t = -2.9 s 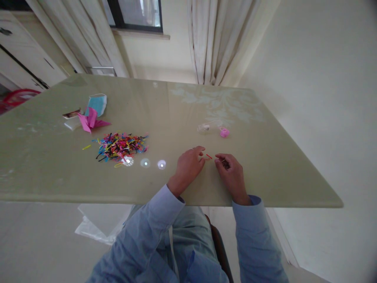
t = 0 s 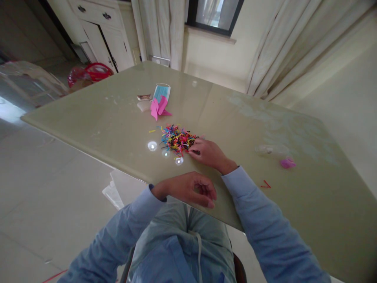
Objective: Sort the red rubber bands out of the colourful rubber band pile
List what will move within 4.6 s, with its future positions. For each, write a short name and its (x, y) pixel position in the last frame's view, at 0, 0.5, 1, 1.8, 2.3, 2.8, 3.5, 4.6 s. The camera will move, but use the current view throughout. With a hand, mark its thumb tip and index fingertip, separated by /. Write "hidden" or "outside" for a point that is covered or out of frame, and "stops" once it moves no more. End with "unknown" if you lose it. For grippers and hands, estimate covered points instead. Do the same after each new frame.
red rubber band: hidden hidden (198, 145) (258, 176) (271, 187) (271, 187) (284, 188) (267, 182)
left hand: (217, 210)/(215, 203) (214, 205)/(215, 199) (212, 200)/(215, 194) (213, 192)/(211, 187) (211, 191)/(208, 190) (211, 190)/(206, 185) (211, 181)/(209, 181) (186, 153)/(182, 151)
right hand: (190, 152)/(190, 155) (189, 151)/(191, 154) (200, 146)/(199, 149) (261, 183)/(253, 178) (273, 193)/(266, 191) (275, 193)/(267, 191) (283, 192)/(278, 189) (278, 184)/(274, 183)

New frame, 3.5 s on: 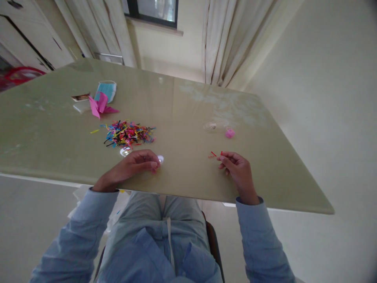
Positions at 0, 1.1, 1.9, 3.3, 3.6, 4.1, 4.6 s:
red rubber band: (223, 153) (215, 153) (215, 153) (215, 153) hidden hidden hidden
left hand: (156, 164)/(158, 164) (131, 145)/(130, 144) (134, 145)/(135, 146) (204, 154)/(203, 155) (210, 155)/(207, 158) (211, 157)/(205, 158) (210, 153)/(206, 156)
right hand: (220, 156)/(220, 155) (222, 152)/(221, 152) (221, 152)/(221, 152) (223, 152)/(222, 152) (224, 152)/(222, 152) (213, 157)/(214, 152) (215, 155)/(212, 154)

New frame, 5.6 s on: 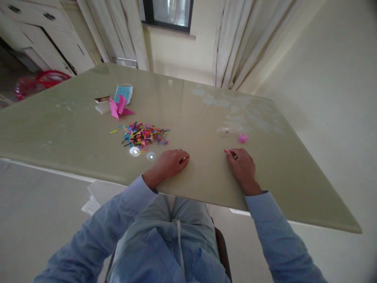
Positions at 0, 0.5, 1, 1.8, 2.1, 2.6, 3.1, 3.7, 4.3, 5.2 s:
red rubber band: hidden hidden hidden hidden (166, 123) (179, 136) (218, 147) (228, 154) hidden hidden
left hand: (187, 159)/(187, 160) (182, 158)/(184, 160) (183, 158)/(185, 158) (183, 159)/(186, 159) (183, 158)/(185, 159) (182, 158)/(184, 160) (172, 149)/(174, 149) (153, 140)/(154, 140) (148, 148)/(145, 148) (150, 146)/(148, 149)
right hand: (229, 151)/(228, 153) (229, 148)/(228, 149) (166, 128)/(164, 130) (162, 126)/(162, 130) (168, 121)/(168, 124) (182, 140)/(185, 142) (221, 149)/(220, 149) (229, 157)/(228, 156) stops

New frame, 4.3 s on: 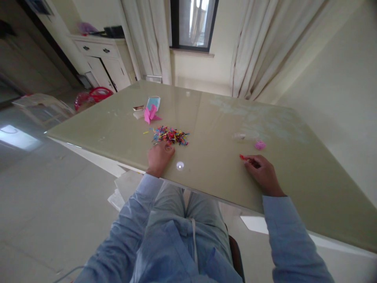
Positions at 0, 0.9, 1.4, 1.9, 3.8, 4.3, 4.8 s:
red rubber band: hidden (175, 143) (205, 141) (243, 157) hidden hidden hidden
left hand: (172, 148)/(169, 147) (176, 144)/(174, 147) (207, 144)/(203, 147) (241, 156)/(237, 158) unknown
right hand: (245, 161)/(244, 159) (245, 161)/(243, 159) (245, 161)/(243, 159) (260, 154)/(257, 153) (170, 150)/(171, 150) (170, 149)/(174, 152) (178, 144)/(179, 146)

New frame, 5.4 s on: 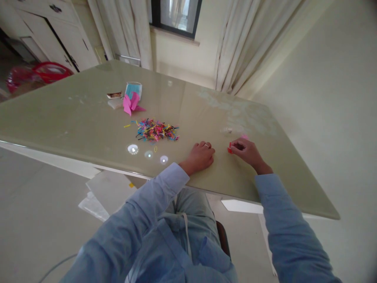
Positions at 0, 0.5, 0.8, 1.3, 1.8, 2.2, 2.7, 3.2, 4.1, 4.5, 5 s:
red rubber band: hidden hidden hidden hidden hidden hidden hidden (171, 129) (230, 150) hidden hidden
left hand: (212, 156)/(210, 155) (211, 157)/(210, 154) (210, 157)/(210, 155) (180, 141)/(182, 139) (151, 136)/(151, 132) (153, 135)/(154, 134) (152, 131)/(152, 132) (171, 129)/(170, 130) (230, 150)/(228, 151) (222, 150)/(222, 150) (206, 155)/(204, 155)
right hand: (230, 147)/(231, 149) (233, 150)/(234, 152) (236, 149)/(236, 151) (239, 149)/(237, 146) (237, 149)/(236, 147) (238, 149)/(237, 147) (237, 149)/(237, 146) (237, 149)/(236, 147) (239, 149)/(237, 146) (239, 149)/(237, 147) (214, 141)/(212, 139)

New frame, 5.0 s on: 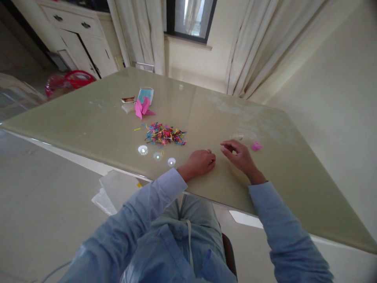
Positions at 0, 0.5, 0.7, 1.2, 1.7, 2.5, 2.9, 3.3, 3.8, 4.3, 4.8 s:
red rubber band: hidden hidden hidden hidden (179, 131) (241, 145) (246, 159) (242, 159) hidden hidden hidden
left hand: (213, 162)/(212, 162) (213, 161)/(212, 161) (213, 161)/(211, 161) (213, 160)/(214, 156) (213, 161)/(212, 161) (212, 161)/(212, 162) (212, 161)/(211, 162) (211, 161)/(211, 161) (210, 161)/(211, 161) (197, 149)/(198, 151) (177, 139)/(178, 142)
right hand: (222, 149)/(220, 146) (179, 140)/(176, 137) (173, 136)/(171, 134) (169, 134)/(172, 136) (180, 130)/(180, 134) (242, 144)/(242, 151) (250, 160)/(250, 163) (245, 161)/(242, 160) (247, 161)/(245, 161) stops

